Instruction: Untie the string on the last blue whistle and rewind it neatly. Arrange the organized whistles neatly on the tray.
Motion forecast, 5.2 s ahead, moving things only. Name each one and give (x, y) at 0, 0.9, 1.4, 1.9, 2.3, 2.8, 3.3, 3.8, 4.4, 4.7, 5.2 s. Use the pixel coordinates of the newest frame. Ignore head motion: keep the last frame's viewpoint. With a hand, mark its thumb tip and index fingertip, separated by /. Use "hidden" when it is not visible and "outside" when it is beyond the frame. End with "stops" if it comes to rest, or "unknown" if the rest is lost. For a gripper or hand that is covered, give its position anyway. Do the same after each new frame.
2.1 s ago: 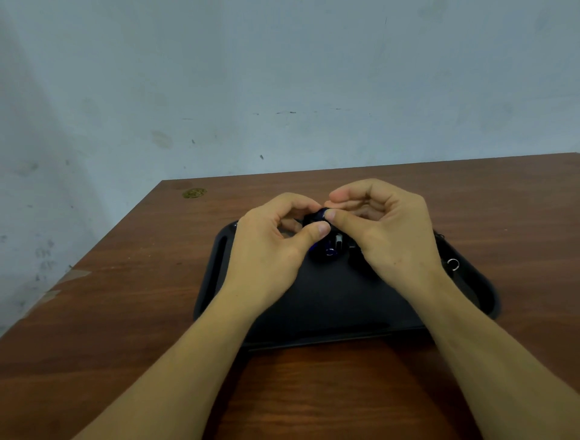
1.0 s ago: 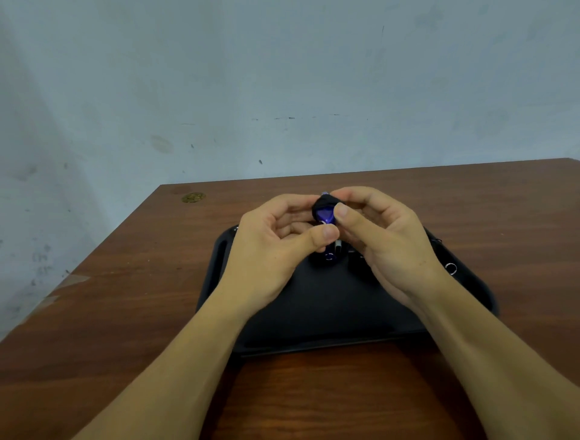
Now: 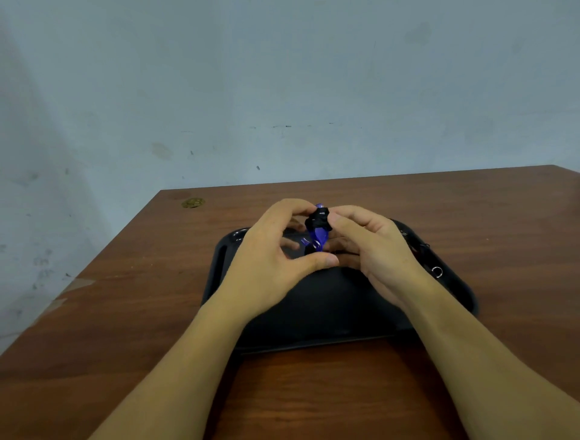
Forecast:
blue whistle with black string: (319, 226) (280, 310) (280, 310) (280, 310) (280, 310) (280, 310) (280, 310) (280, 310) (280, 310) (281, 305) (270, 296)
red whistle with black string: (278, 269) (278, 269) (278, 269) (273, 265) (269, 262) (269, 259) hidden hidden hidden (269, 255) (269, 255)
blue whistle with black string and metal ring: (310, 245) (310, 245) hidden hidden hidden (311, 252) (314, 288) (314, 301) stops
white whistle with black string: (331, 251) (331, 251) hidden hidden hidden hidden hidden hidden (317, 244) (304, 259) (310, 260)
left hand: (335, 255)/(319, 212) (238, 239)/(244, 246) (244, 241)/(242, 251) (258, 248)/(267, 245) (266, 256)/(264, 252) (265, 238)/(268, 242) (278, 242)/(281, 248) (288, 264)/(288, 272) (281, 261)/(277, 273) (296, 310)/(292, 302) (288, 309)/(289, 264)
right hand: (331, 218)/(317, 216) (300, 308)/(289, 307) (282, 263)/(270, 248) (262, 247)/(287, 241) (268, 251)/(275, 250) (316, 258)/(313, 246) (312, 290)/(306, 280) (313, 253)/(327, 266) (313, 250)/(307, 240) (301, 260)/(294, 247) (324, 239)/(311, 225)

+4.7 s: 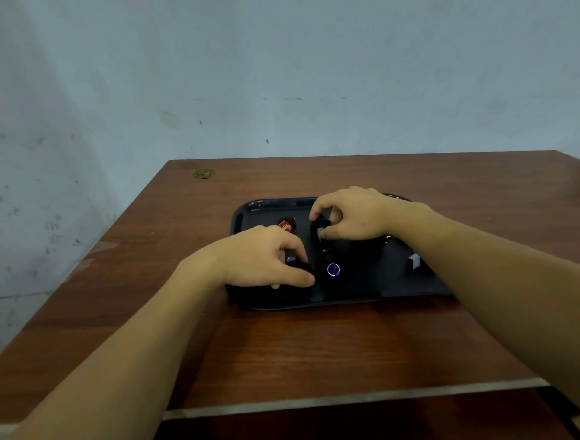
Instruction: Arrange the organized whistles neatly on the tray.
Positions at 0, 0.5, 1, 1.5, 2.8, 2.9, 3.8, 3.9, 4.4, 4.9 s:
blue whistle with black string: (298, 269) (288, 262) stops
black whistle with black string: (369, 248) (369, 248) (380, 256) (371, 268) stops
blue whistle with black string: (374, 220) (374, 220) (374, 220) (381, 218) (361, 225) (360, 224) (357, 220) (358, 219) hidden hidden
white whistle with black string and metal ring: (420, 262) (420, 262) (420, 262) (420, 262) (420, 262) (420, 262) (420, 262) (420, 262) (420, 262) (432, 265)
left hand: (315, 273)/(310, 267) (308, 272)/(307, 233) (328, 229)/(323, 229) (329, 221)/(324, 226) (335, 204)/(328, 216) (336, 205)/(329, 216) (370, 225)/(363, 214) (373, 224)/(362, 209) (402, 213)/(407, 212) (403, 229)/(392, 217)
right hand: (317, 230)/(310, 218) (340, 211)/(326, 198) (363, 257)/(378, 246) (380, 203)/(383, 215) (339, 208)/(356, 210) (348, 196)/(364, 202) (409, 227)/(405, 222) (409, 229)/(403, 222) (422, 232)/(417, 228) (423, 254)/(405, 248)

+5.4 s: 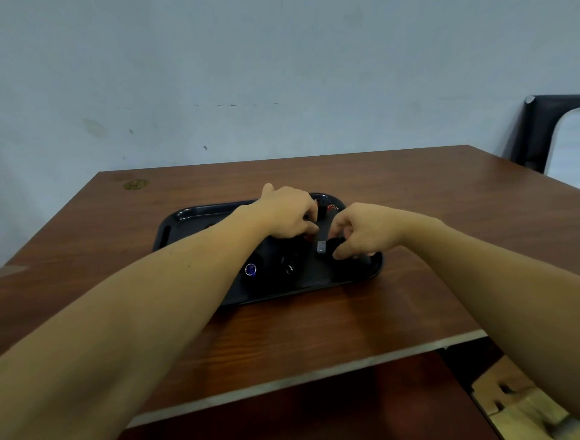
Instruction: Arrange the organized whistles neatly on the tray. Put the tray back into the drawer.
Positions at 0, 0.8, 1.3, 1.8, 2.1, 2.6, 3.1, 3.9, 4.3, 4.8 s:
red whistle with black string: (330, 210) (330, 210) (330, 210) (330, 210) (318, 205) (335, 219) (344, 237) stops
black plastic tray: (265, 250) (265, 250) (265, 250) (265, 250) (265, 250) (265, 250) (265, 250) (269, 254) (268, 295) outside
left hand: (321, 225)/(315, 221) (299, 231)/(314, 222) (305, 224)/(321, 220) (298, 220)/(318, 214) (283, 191)/(294, 172) (237, 213)/(243, 210) (206, 223)/(203, 215) (157, 255)/(142, 266) (118, 289)/(96, 311) outside
right hand: (332, 254)/(329, 242) (327, 235)/(331, 242) (333, 241)/(331, 245) (347, 210)/(338, 204) (322, 207)/(313, 193) (332, 220)/(342, 210) (350, 203)/(350, 201) (354, 225)/(364, 234) (375, 246)/(389, 259) (444, 365)/(488, 395)

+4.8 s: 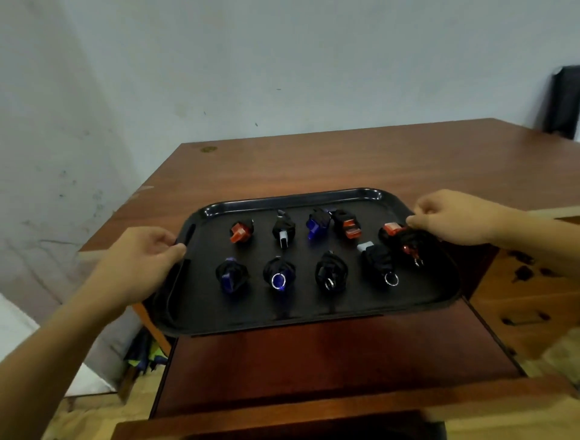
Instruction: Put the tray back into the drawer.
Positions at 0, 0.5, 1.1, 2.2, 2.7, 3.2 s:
black plastic tray: (306, 258) (322, 328) (320, 320) (316, 304) (316, 304) hidden
wooden desk drawer: (333, 352) (333, 352) (333, 352) (325, 356) (303, 297) (307, 266)
left hand: (184, 242)/(186, 253) (188, 302)/(194, 307) (214, 304)/(205, 297) (277, 438)/(283, 309) (268, 315)/(254, 235) (261, 277)/(249, 230)
right hand: (405, 219)/(429, 232) (427, 281)/(452, 299) (408, 284)/(430, 297) (360, 425)/(317, 321) (336, 312)/(326, 226) (329, 269)/(316, 219)

